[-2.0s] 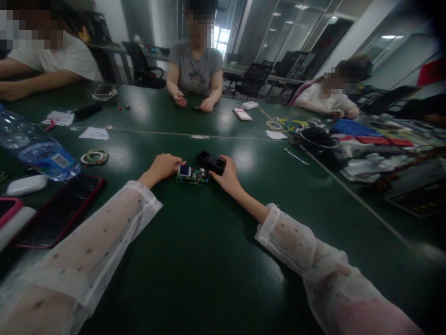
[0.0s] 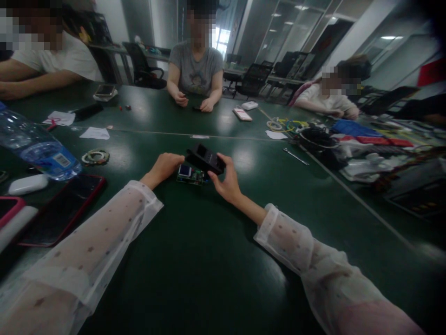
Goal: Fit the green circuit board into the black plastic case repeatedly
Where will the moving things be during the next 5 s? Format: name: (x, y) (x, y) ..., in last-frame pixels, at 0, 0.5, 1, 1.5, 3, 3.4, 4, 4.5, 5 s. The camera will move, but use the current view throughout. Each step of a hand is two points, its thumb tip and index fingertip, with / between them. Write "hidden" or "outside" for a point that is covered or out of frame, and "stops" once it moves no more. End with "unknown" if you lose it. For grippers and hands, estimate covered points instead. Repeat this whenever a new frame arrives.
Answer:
black plastic case: (206, 160) (192, 173) (191, 174) (190, 175) (193, 174) (195, 172) (215, 155) (209, 161) (206, 161)
right hand: (209, 171)/(216, 152) (199, 183)/(198, 164) (197, 186)/(195, 167) (196, 186)/(195, 167) (197, 187)/(198, 171) (198, 184)/(201, 170) (213, 164)/(221, 156) (211, 170)/(215, 159) (208, 171)/(213, 160)

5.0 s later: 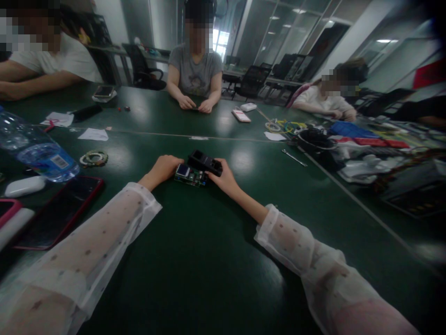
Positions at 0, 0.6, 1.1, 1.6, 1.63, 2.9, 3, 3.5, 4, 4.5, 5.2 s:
black plastic case: (205, 163) (205, 163) (207, 164) (209, 157) (208, 158) (193, 173) (191, 176) stops
right hand: (207, 173)/(212, 162) (206, 172)/(212, 162) (207, 173)/(214, 159) (211, 168)/(219, 154) (210, 170)/(217, 155) (196, 185)/(197, 167) (195, 188)/(195, 168) (193, 192)/(192, 171) stops

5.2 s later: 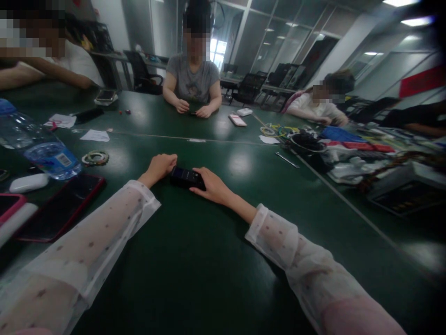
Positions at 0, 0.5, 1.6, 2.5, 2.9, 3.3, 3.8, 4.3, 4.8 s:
black plastic case: (187, 178) (185, 177) (186, 178) (205, 157) (208, 163) stops
left hand: (172, 164)/(172, 167) (176, 161)/(177, 165) (180, 161)/(182, 174) (178, 162)/(179, 170) (178, 163)/(179, 171) (177, 166)/(179, 171) (176, 173)/(181, 171) (177, 170)/(180, 168) (179, 165)/(178, 170)
right hand: (190, 190)/(191, 170) (190, 190)/(193, 173) (190, 190)/(191, 173) (208, 168)/(214, 155) (209, 168)/(215, 160) (207, 169)/(215, 158) (207, 172)/(213, 161) stops

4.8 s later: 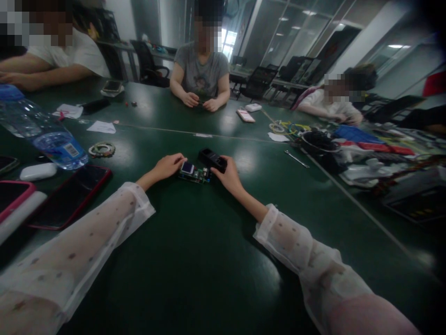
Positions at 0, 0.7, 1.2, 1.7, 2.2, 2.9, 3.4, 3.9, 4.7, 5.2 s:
black plastic case: (213, 160) (214, 159) (198, 166) (198, 164) (191, 170) (192, 173) (190, 178) (190, 177) stops
left hand: (186, 160)/(184, 165) (185, 160)/(182, 167) (176, 148)/(177, 157) (177, 149)/(178, 156) (178, 148)/(180, 157) (183, 154)/(184, 162) stops
right hand: (213, 169)/(219, 157) (216, 165)/(222, 154) (202, 178)/(206, 158) (203, 175)/(206, 156) (198, 180)/(196, 161) (197, 184)/(196, 166) (199, 187)/(194, 171) (199, 186)/(194, 170) stops

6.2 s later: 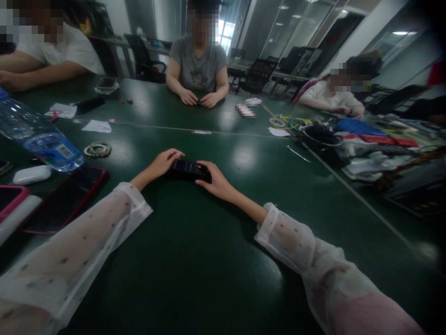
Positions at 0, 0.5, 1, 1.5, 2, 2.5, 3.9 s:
black plastic case: (192, 170) (206, 154) (210, 159) (211, 159) (208, 155) stops
right hand: (197, 181)/(196, 163) (207, 167)/(216, 151) (213, 170)/(218, 154) (215, 163)/(219, 152) (200, 176)/(195, 166) (201, 177)/(199, 167) (204, 175)/(200, 166)

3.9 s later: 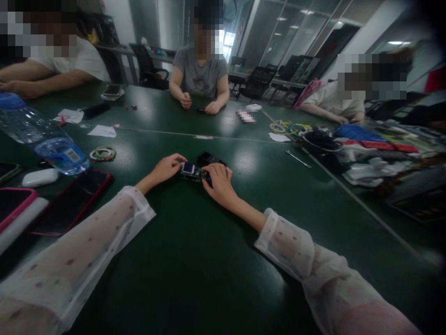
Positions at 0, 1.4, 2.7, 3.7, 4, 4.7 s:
black plastic case: (210, 159) (210, 159) (211, 165) (208, 162) (201, 167) (198, 174)
right hand: (205, 180)/(201, 170) (205, 181)/(202, 171) (221, 169)/(220, 158) (212, 176)/(221, 156) (207, 180)/(211, 161) (204, 185)/(205, 167)

